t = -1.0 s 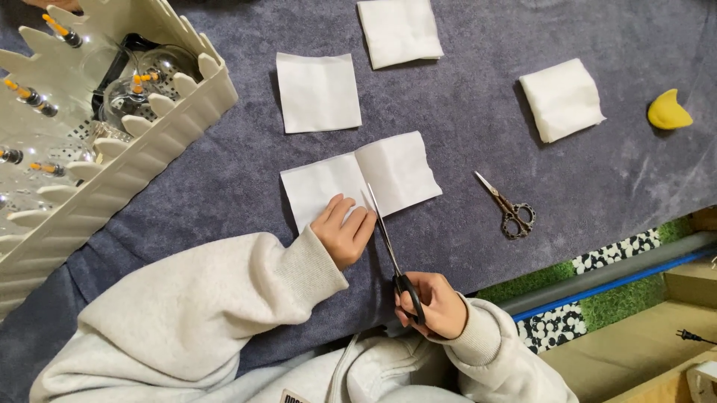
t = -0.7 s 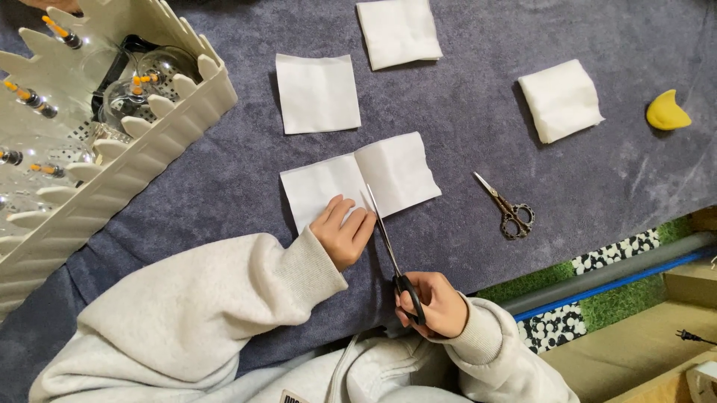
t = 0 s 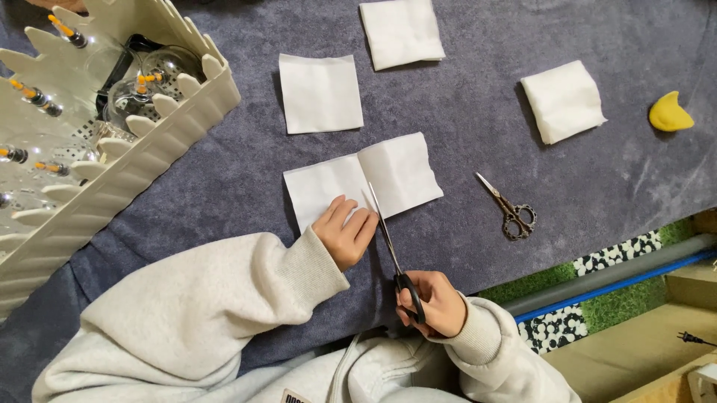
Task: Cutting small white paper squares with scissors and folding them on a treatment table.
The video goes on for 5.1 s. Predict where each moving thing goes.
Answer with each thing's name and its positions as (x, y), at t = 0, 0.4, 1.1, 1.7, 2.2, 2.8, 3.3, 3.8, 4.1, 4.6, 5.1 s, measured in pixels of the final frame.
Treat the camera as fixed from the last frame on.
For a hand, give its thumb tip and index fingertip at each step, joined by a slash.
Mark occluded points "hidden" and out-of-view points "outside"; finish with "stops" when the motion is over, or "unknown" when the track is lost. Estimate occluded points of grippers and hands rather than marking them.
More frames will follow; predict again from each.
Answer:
left hand: (369, 211)/(372, 217) (369, 211)/(373, 216) (370, 211)/(372, 217) (369, 211)/(371, 216) (369, 210)/(370, 216) (368, 206)/(369, 212) (359, 207)/(365, 202) (365, 208)/(371, 201) stops
right hand: (400, 293)/(406, 305) (397, 286)/(406, 304) (394, 286)/(399, 306) (394, 284)/(401, 307) (393, 285)/(400, 308) (391, 286)/(408, 306) (390, 284)/(411, 305) (404, 280)/(403, 307) (404, 272)/(403, 302) (400, 273)/(402, 298) (396, 271)/(401, 298)

